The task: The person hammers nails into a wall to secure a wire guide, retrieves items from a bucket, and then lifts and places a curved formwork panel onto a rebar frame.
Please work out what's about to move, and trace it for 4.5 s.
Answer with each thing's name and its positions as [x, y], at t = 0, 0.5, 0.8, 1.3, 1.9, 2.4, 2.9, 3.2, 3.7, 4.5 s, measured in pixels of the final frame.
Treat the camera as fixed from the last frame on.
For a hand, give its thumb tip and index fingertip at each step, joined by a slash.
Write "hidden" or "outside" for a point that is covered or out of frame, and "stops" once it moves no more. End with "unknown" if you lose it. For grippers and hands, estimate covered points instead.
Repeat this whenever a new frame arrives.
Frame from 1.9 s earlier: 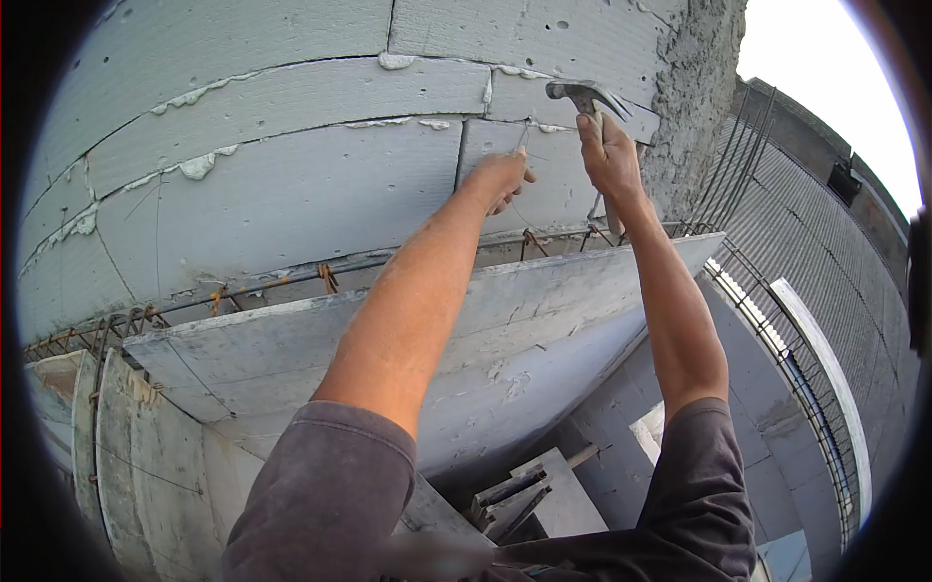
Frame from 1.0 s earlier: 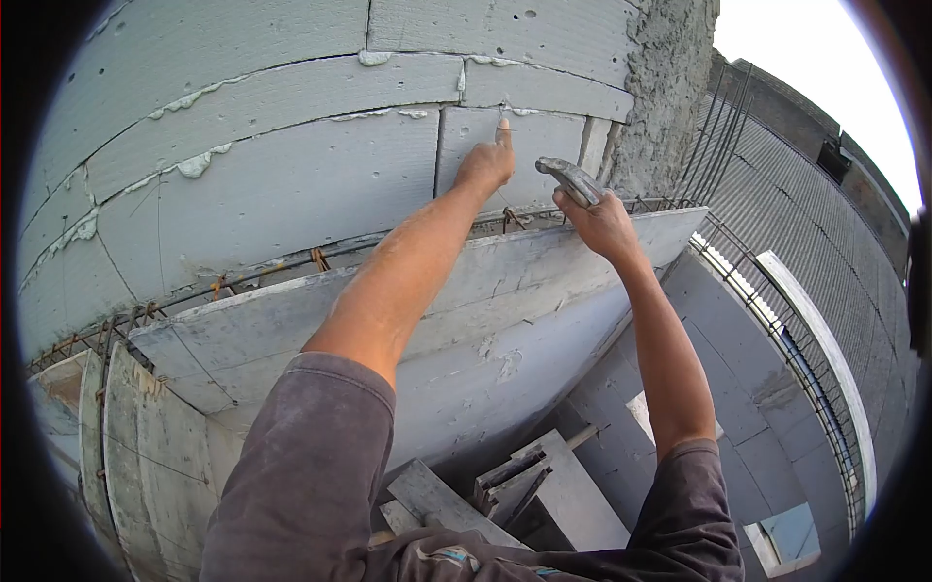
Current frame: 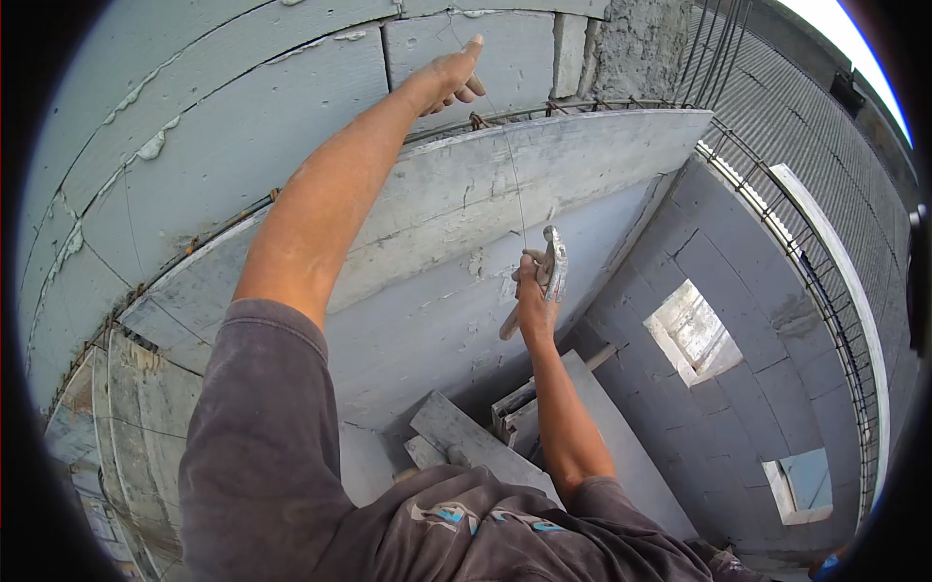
claw hammer with wooden handle: [539, 284] [600, 295] [562, 302] [515, 299] [533, 265] [535, 280] [511, 285] [529, 266] [539, 270] [534, 274]
single thin tie wire: [513, 163] [534, 158] [523, 169] [502, 178] [500, 172] [507, 171] [510, 166] [510, 167] [517, 166] [525, 160]
left hand: [481, 42]/[477, 90] [523, 143]/[478, 140] [532, 143]/[475, 153] [531, 146]/[469, 151] [527, 156]/[467, 158] [528, 158]/[488, 137] [523, 243]/[516, 248] [509, 234]/[511, 239] [502, 235]/[513, 234] [506, 245]/[515, 245]
right hand: [526, 256]/[526, 255] [584, 278]/[584, 279] [545, 285]/[548, 290] [512, 259]/[514, 271] [529, 230]/[529, 239] [524, 244]/[525, 250] [509, 250]/[513, 258] [515, 248]/[516, 253] [534, 236]/[531, 239] [519, 250]/[517, 252]

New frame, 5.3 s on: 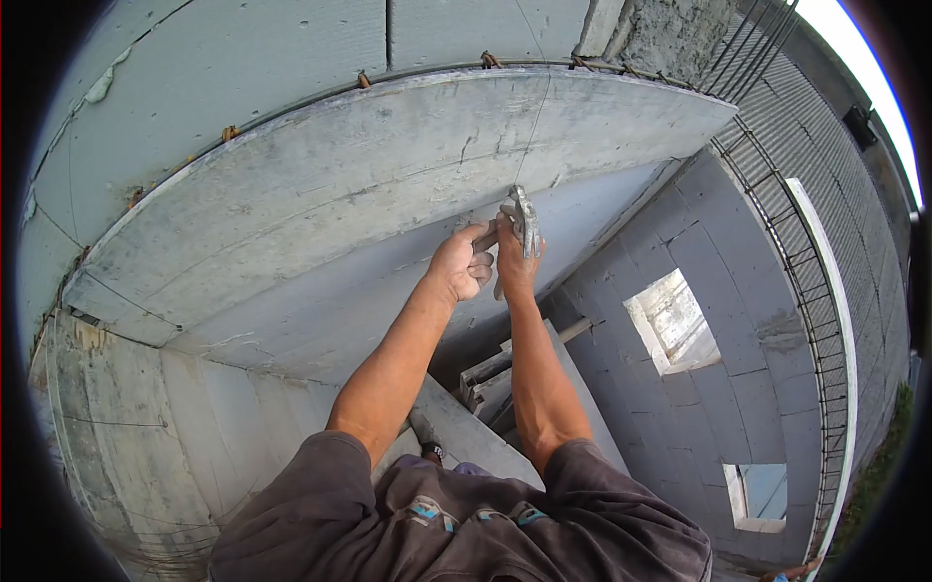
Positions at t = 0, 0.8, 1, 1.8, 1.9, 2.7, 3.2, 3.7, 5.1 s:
claw hammer with wooden handle: [518, 237] [533, 270] [559, 271] [560, 311] [560, 333] [564, 290] [577, 263] [611, 310] [570, 287]
single thin tie wire: [540, 111] [543, 111] [541, 106] [540, 110] [538, 112] [522, 128] [519, 129] [516, 126] [506, 126]
left hand: [484, 222]/[496, 226] [510, 208]/[513, 205] [515, 203]/[518, 198] [505, 197]/[514, 200] [502, 199]/[509, 209] [500, 221]/[497, 244] [500, 220]/[496, 245] [501, 220]/[496, 244] [489, 224]/[487, 247]
right hand: [504, 216]/[505, 216] [521, 245]/[528, 239] [552, 240]/[558, 232] [556, 286]/[553, 277] [564, 309]/[558, 307] [533, 335]/[533, 344] [526, 301]/[527, 315] [535, 299]/[532, 311] [532, 332]/[536, 344]

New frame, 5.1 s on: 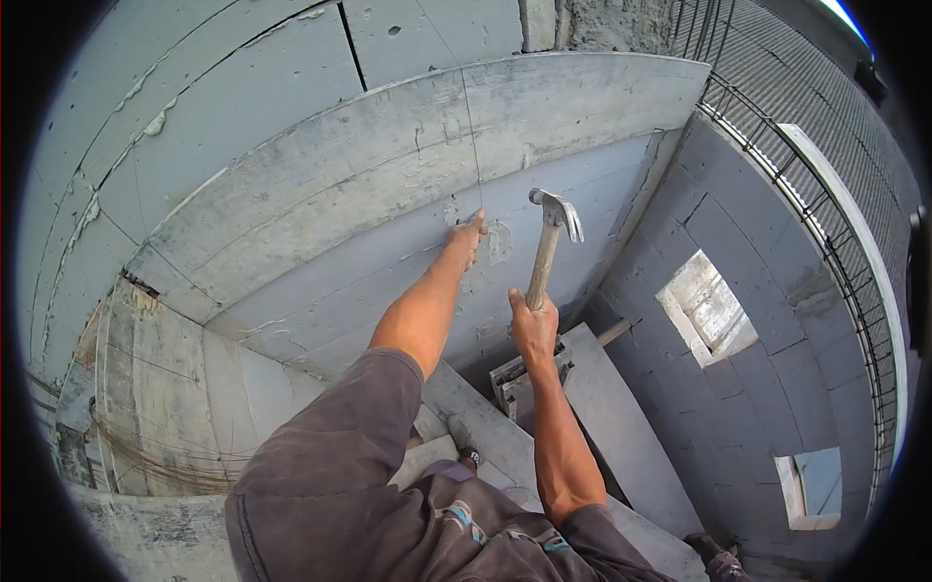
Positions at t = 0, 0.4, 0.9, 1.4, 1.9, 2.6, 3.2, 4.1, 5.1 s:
claw hammer with wooden handle: [546, 252] [586, 483] hidden hidden hidden outside outside hidden hidden
bundle of tie wires: [163, 466] [163, 466] [163, 466] [163, 466] [163, 466] [163, 466] [163, 466] [163, 466] [96, 393]
left hand: [481, 214]/[484, 236] [473, 284]/[459, 306] [467, 450]/[448, 446] [556, 126]/[535, 83] [503, 78]/[497, 58] [521, 438]/[514, 438] [555, 493]/[555, 485] [294, 478]/[273, 464] [102, 370]/[120, 360]
right hand: [513, 297]/[521, 310] [575, 470]/[577, 482] [534, 553]/[538, 557] [558, 557]/[556, 564] [565, 526]/[558, 533] [536, 579]/outside outside [567, 509]/[566, 513] [588, 504]/[589, 509]

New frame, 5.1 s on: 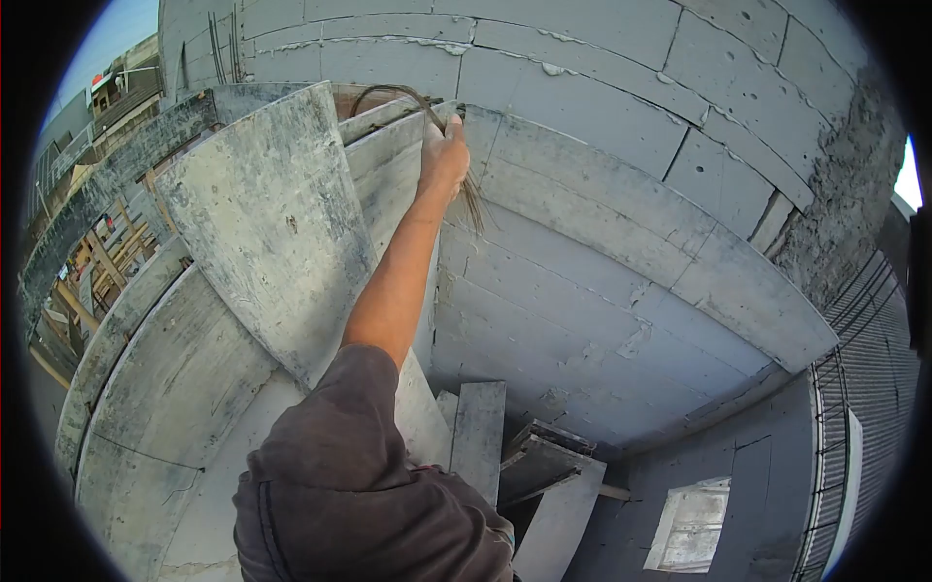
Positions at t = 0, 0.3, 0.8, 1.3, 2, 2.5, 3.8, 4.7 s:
claw hammer with wooden handle: hidden outside outside outside [387, 552] [452, 544] [420, 539] [398, 531]
bundle of tie wires: [433, 116] [700, 194] [644, 576] outside outside outside outside outside
left hand: [461, 120]/[454, 131] [679, 237]/[657, 241] [607, 573]/[591, 568] outside outside outside outside outside
right hand: [503, 554]/[499, 559] outside outside outside [394, 566]/[391, 561] [454, 550]/[449, 544] [429, 544]/[424, 534] [406, 537]/[404, 528]

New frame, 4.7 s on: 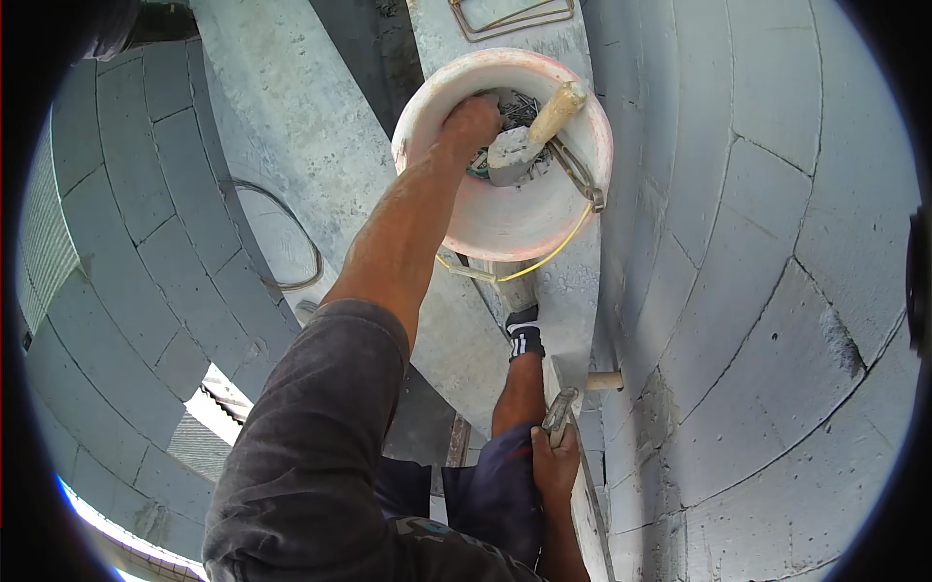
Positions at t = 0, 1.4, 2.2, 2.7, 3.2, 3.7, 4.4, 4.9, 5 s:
claw hammer with wooden handle: [558, 422] [469, 429] [530, 421] [527, 394] [527, 398] [491, 408] [446, 500] outside outside
handful of steel nails: hidden [327, 410] [495, 318] hidden hidden hidden [371, 425] [271, 578] outside
left hand: [505, 124]/[494, 109] [329, 409]/[341, 407] [512, 277]/[505, 308] [534, 123]/[538, 106] [519, 123]/[515, 102] [487, 132]/[478, 132] [365, 419]/[382, 414] outside/[283, 578] outside
right hand: [538, 429]/[550, 434] [446, 437]/[464, 430] [508, 411]/[522, 379] [500, 390]/[509, 376] [498, 391]/[507, 378] [470, 393]/[472, 388] [423, 484]/[437, 470] outside outside

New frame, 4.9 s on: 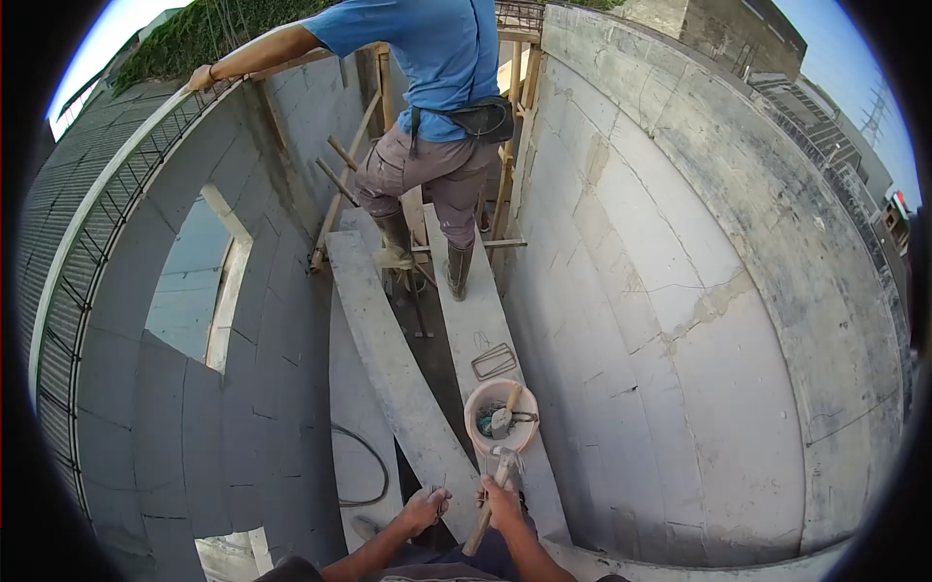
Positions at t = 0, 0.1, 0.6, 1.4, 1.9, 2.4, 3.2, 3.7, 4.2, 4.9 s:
claw hammer with wooden handle: [494, 495] [497, 497] [479, 490] [447, 477] [308, 498] [214, 510] hidden hidden hidden hidden
handful of steel nails: [438, 503] [419, 508] hidden [280, 478] [244, 581] [192, 571] hidden hidden hidden hidden
long cement-stained formwork board: [84, 211] [84, 211] [84, 211] [84, 211] [84, 211] [84, 211] [84, 211] [81, 468] hidden hidden
left hand: [443, 492]/[448, 500] [421, 497]/[428, 502] unknown
right hand: [482, 478]/[484, 480] [484, 482]/[486, 483] [441, 483]/[445, 482] [424, 467]/[430, 464] [288, 493]/[295, 490] [196, 500]/[204, 498] unknown

